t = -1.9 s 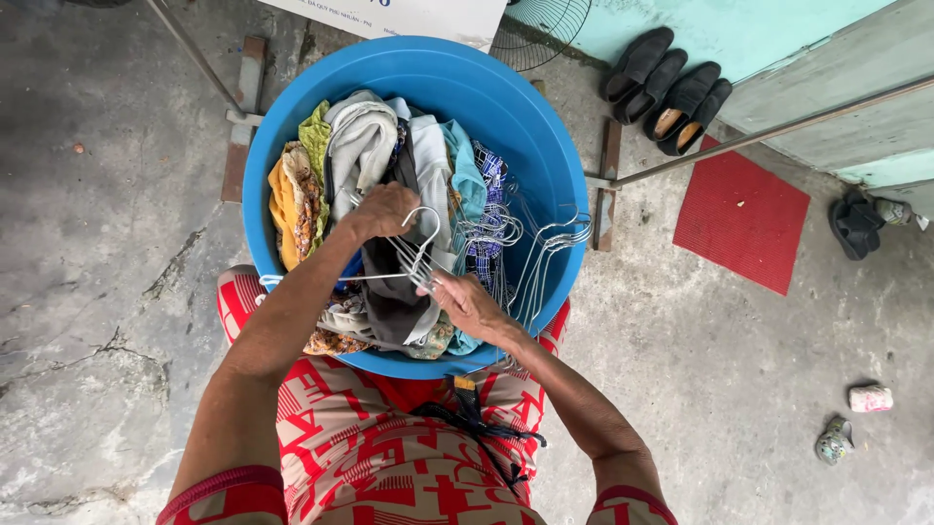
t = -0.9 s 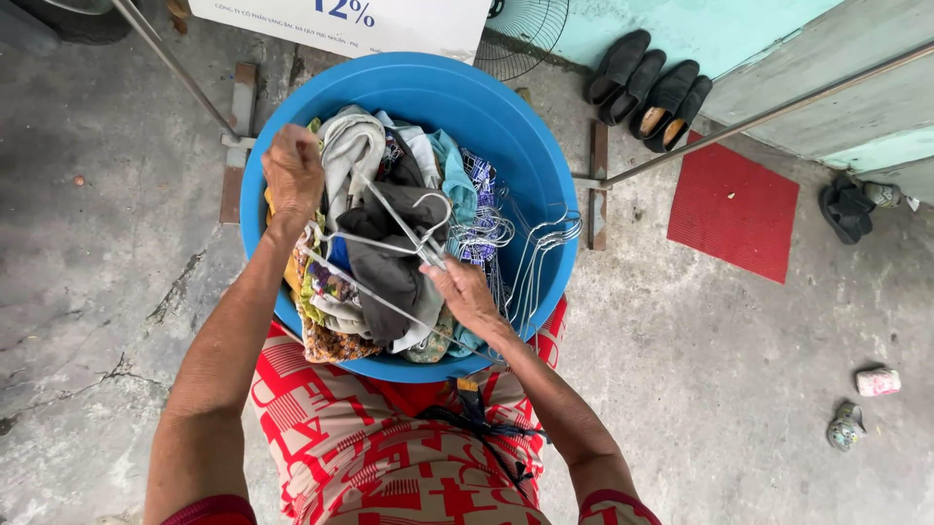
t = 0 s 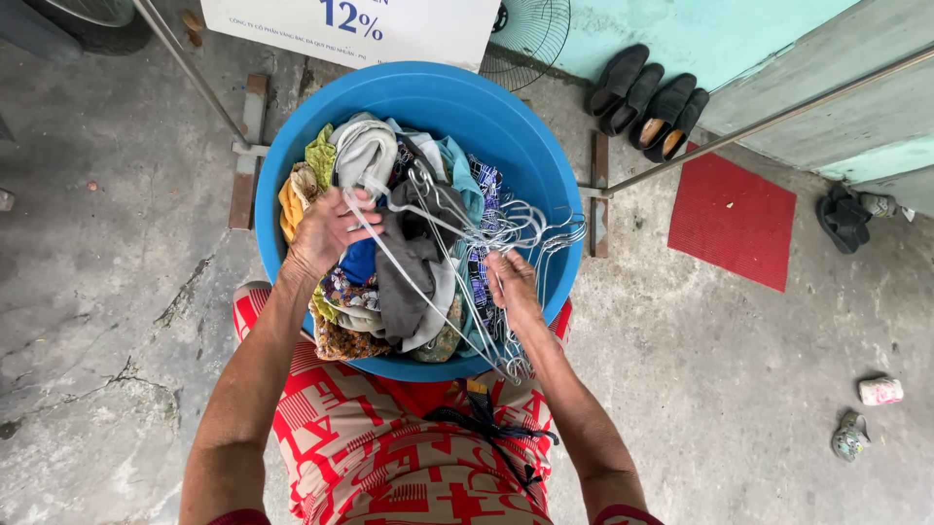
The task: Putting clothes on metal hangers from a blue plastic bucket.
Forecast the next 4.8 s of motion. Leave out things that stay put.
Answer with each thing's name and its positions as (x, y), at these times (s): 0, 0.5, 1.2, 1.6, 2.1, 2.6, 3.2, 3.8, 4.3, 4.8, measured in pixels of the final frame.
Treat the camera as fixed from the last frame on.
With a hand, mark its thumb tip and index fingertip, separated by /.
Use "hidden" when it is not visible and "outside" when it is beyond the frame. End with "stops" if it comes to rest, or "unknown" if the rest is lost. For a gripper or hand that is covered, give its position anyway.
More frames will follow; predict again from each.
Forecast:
bunch of wire hangers: (460, 262) (474, 270) (501, 290) (524, 285) (529, 288) (545, 282) (525, 290) (534, 284) stops
dark grey garment: (406, 262) (403, 266) (389, 265) (375, 247) (415, 255) stops
left hand: (338, 187)/(362, 197) (424, 215)/(417, 191) (415, 237)/(422, 226) (333, 203)/(333, 190) (520, 324)/(495, 282) (527, 307)/(514, 275) (505, 313)/(504, 306) (596, 481)/(607, 470) unknown
right hand: (493, 252)/(488, 264) (517, 260)/(509, 277) (533, 270)/(528, 275) (568, 285)/(558, 287) (552, 298)/(548, 290) (577, 272)/(569, 263) (532, 251)/(539, 243) (568, 281)/(582, 269) (533, 269)/(537, 259) (474, 285)/(471, 269)

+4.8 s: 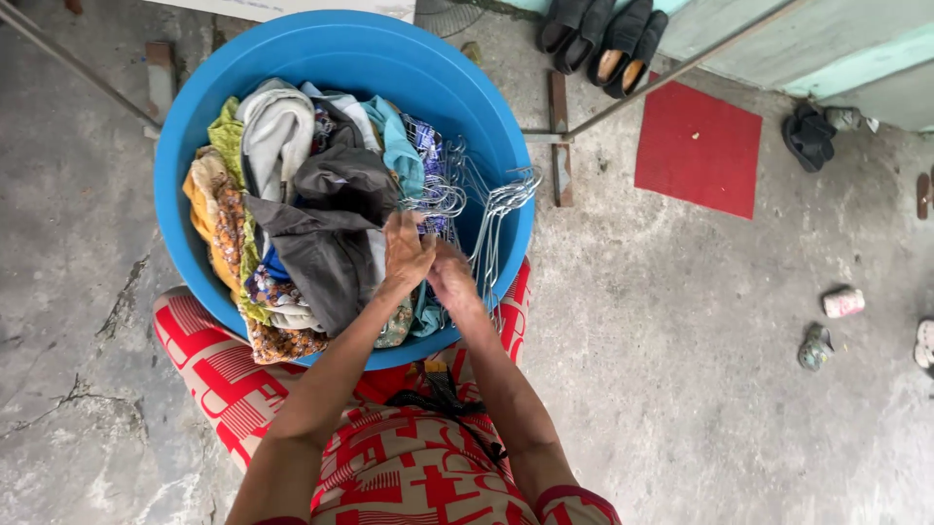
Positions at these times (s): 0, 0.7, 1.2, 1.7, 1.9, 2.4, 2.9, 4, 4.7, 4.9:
bunch of wire hangers: (430, 206) (354, 216) (332, 227) (315, 218) (294, 213) (314, 223) (358, 195) (393, 192) (401, 195) (406, 190)
white garment: (376, 255) (323, 123) (321, 183) (318, 183) (303, 165) (311, 192) (325, 166) (357, 223) (362, 198) (370, 198)
pale green patterned garment: (394, 324) (358, 322) (343, 328) (338, 324) (323, 325) (332, 330) (374, 314) (391, 297) (388, 295) (396, 292)
bright green garment: hidden hidden (351, 295) (346, 274) (325, 219) (334, 222) (383, 286) hidden (410, 246) (412, 244)
orange floral garment: hidden (372, 305) (361, 249) (357, 234) (350, 226) (353, 236) (395, 292) hidden (412, 273) (412, 270)
mustard yellow garment: hidden (345, 145) (369, 168) (365, 171) (382, 201) (379, 213) (350, 133) (367, 133) (387, 123) (390, 117)
light blue garment: (401, 157) (401, 157) (401, 157) (401, 157) (408, 199) (406, 181) stops
left hand: (430, 230)/(421, 219) (372, 242)/(348, 227) (347, 250)/(344, 241) (345, 242)/(321, 228) (325, 234)/(319, 233) (322, 239)/(318, 234) (365, 228)/(359, 215) (366, 316)/(367, 310) (375, 279)/(376, 256) (381, 291)/(382, 273)
right hand: (427, 254)/(423, 237) (407, 288)/(408, 265) (386, 295)/(388, 284) (392, 227)/(399, 215) (418, 202)/(405, 203) (367, 223)/(363, 219) (348, 203)/(350, 203) (377, 174)/(373, 176) (389, 163)/(384, 168) (395, 159)/(389, 164)

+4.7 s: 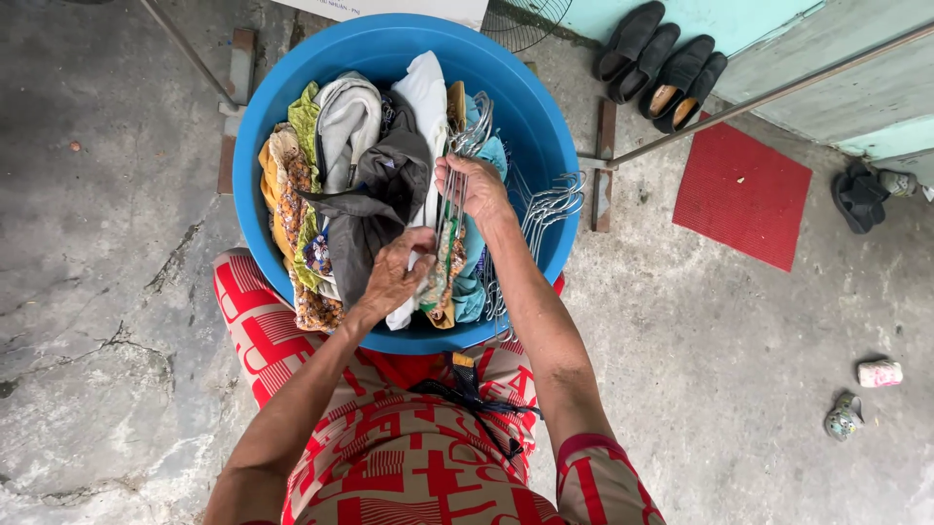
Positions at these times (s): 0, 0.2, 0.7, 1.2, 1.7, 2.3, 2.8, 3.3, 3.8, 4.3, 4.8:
bunch of wire hangers: (457, 187) (462, 183) (461, 172) (459, 169) (464, 169) (472, 172) (471, 176) (462, 177) (459, 177) (446, 173) (449, 166)
white garment: (423, 182) (429, 184) (426, 183) (422, 176) (420, 199) (428, 152) (417, 175) (419, 258) stops
pale green patterned garment: (433, 277) (442, 275) (436, 269) (425, 262) (424, 283) (401, 325) stops
purple striped garment: hidden hidden hidden (427, 223) (435, 221) (449, 221) (427, 241) (415, 247) (417, 242) (413, 242) (420, 236)
bright green garment: (457, 236) (459, 234) (453, 225) (442, 196) (450, 203) (454, 209) (453, 196) (442, 210) (439, 213) (431, 217) (431, 225)
orange floral garment: (455, 262) (454, 259) (452, 251) (450, 242) hidden hidden hidden hidden hidden hidden (441, 230)
mustard yellow garment: (455, 117) (459, 112) (460, 105) (455, 104) (455, 101) (461, 94) (465, 106) (463, 104) (459, 105) (452, 96) (453, 93)
left hand: (426, 259)/(430, 237) (428, 272)/(432, 255) (407, 294)/(416, 276) (403, 286)/(406, 260) (412, 328)/(431, 317) (430, 235)/(433, 213) (420, 279)/(423, 278) (394, 277)/(394, 267) (409, 254)/(417, 242) (409, 260)/(416, 252) (394, 306)/(413, 300)
right hand: (451, 154)/(444, 158) (457, 152)/(450, 155) (459, 139)/(452, 144) (457, 136)/(449, 140) (463, 135)/(457, 139) (471, 137)/(465, 141) (472, 140)/(464, 143) (463, 145)/(455, 145) (461, 146)/(454, 145) (442, 141)/(435, 139) (436, 138)/(432, 137)

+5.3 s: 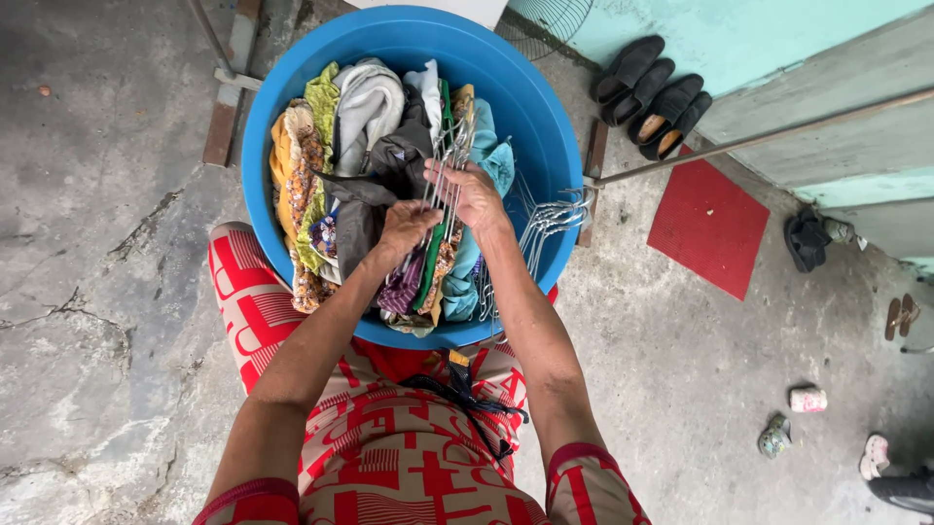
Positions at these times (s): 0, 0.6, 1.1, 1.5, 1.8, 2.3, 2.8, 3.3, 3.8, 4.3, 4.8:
bunch of wire hangers: (444, 182) (398, 150) (406, 158) (411, 157) (413, 158) (407, 160) (399, 155) (399, 143) (389, 188) (410, 192) (413, 192)
purple striped garment: (404, 277) (404, 223) (416, 225) (424, 245) (444, 253) (431, 241) (425, 262) (413, 269) (402, 301) stops
bright green garment: (433, 251) (458, 201) (458, 201) (458, 201) (458, 201) (458, 201) (458, 201) (458, 201) (458, 201) (442, 243) (443, 235)
orange floral garment: (448, 248) (540, 187) stops
left hand: (442, 215)/(435, 216) (409, 169)/(415, 161) (414, 170)/(421, 157) (419, 175)/(419, 162) (424, 175)/(423, 163) (425, 182)/(423, 174) (419, 169)/(417, 162) (405, 160)/(407, 159) (400, 194)/(401, 193) (427, 205)/(426, 194) (431, 196)/(425, 197)
right hand: (443, 167)/(445, 158) (456, 228)/(488, 196) (416, 238)/(420, 224) (411, 283)/(419, 277) (436, 284)/(432, 279) (439, 233)/(439, 239) (424, 308)/(417, 305) (381, 317)/(379, 298) (455, 242)/(467, 237) (424, 231)/(429, 220) (407, 282)/(422, 255)

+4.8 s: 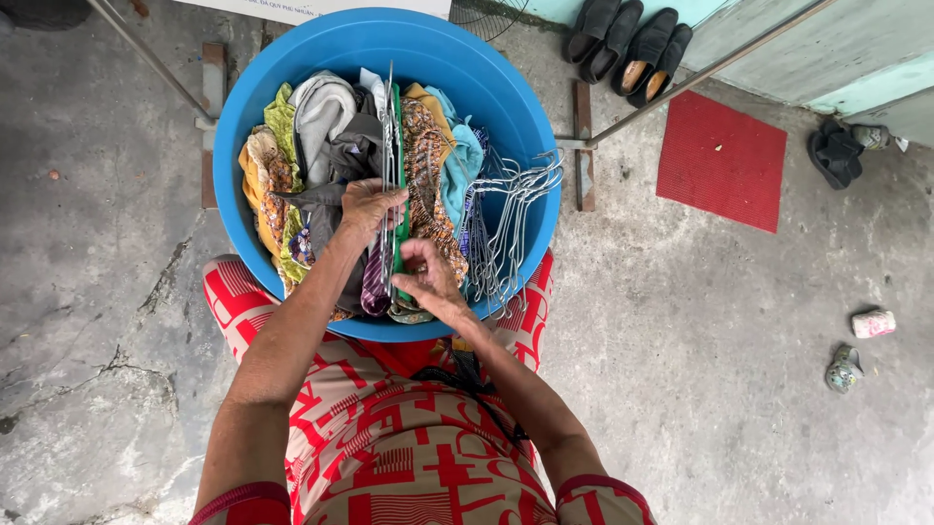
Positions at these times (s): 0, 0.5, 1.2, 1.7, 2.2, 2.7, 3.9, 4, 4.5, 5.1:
bunch of wire hangers: (390, 190) (375, 179) (352, 184) (380, 186) (377, 173) (360, 211) (385, 197) (386, 196) (374, 183) (368, 188)
bright green garment: (400, 219) (398, 210) (410, 212) (419, 222) (414, 219) (433, 290) stops
orange floral garment: (429, 197) (429, 197) (429, 197) (429, 197) (429, 197) (429, 197) (411, 213) (413, 214) (412, 227) (421, 232)
left hand: (408, 190)/(403, 192) (393, 181)/(389, 184) (369, 175)/(364, 181) (400, 189)/(395, 184) (388, 175)/(392, 170) (368, 213)/(369, 209) (402, 199)/(400, 199) (403, 199)/(401, 201) (391, 186)/(387, 188) (382, 181)/(381, 186)
right hand: (394, 276)/(404, 247) (405, 309)/(407, 313) (432, 343)/(430, 339) (394, 277)/(409, 276) (398, 296)/(408, 299) (449, 240)/(458, 230) (394, 253)/(408, 230) (392, 266)/(408, 246) (394, 315)/(405, 315) (413, 339)/(420, 333)

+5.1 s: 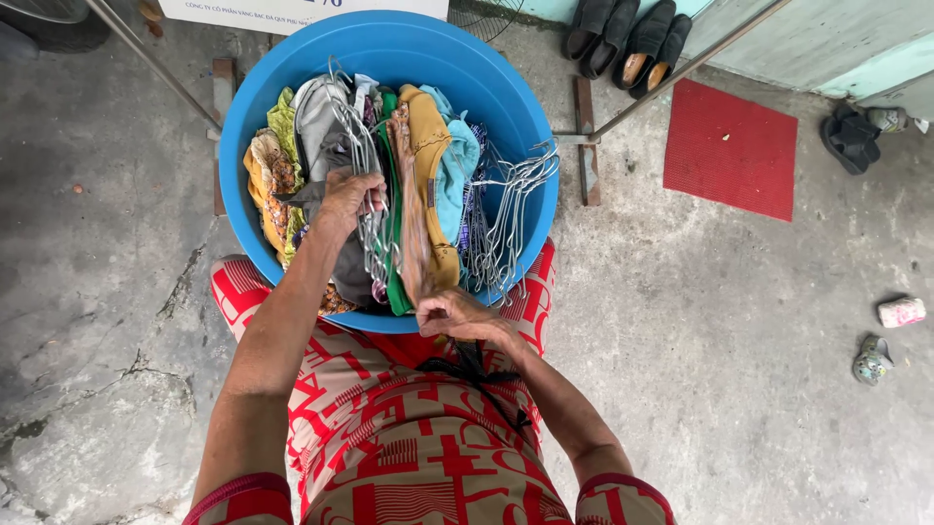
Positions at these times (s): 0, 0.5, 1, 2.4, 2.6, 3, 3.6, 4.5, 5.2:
bunch of wire hangers: (509, 219) (509, 219) (509, 219) (509, 219) (509, 219) (509, 219) (506, 212) (490, 236) (482, 255)
bunch of wire hangers: (366, 182) (353, 182) (366, 199) (359, 154) (366, 181) (360, 212) (378, 204) (425, 238) (453, 257)
mustard yellow garment: (432, 182) (432, 182) (415, 181) (416, 196) (421, 180) (418, 186) (417, 112) stops
left hand: (380, 175)/(379, 180) (367, 175)/(365, 181) (383, 205)/(383, 199) (378, 150)/(378, 155) (383, 183)/(386, 182) (372, 208)/(365, 205) (397, 219)/(395, 214) (444, 255)/(444, 251) (482, 300)/(463, 255)
right hand: (416, 327)/(422, 321) (446, 229)/(460, 213) (411, 224)/(410, 203) (418, 347)/(424, 338) (404, 300)/(415, 295) (408, 233)/(419, 195) (490, 209)/(537, 186) (468, 219)/(470, 217) (449, 258)/(457, 241)

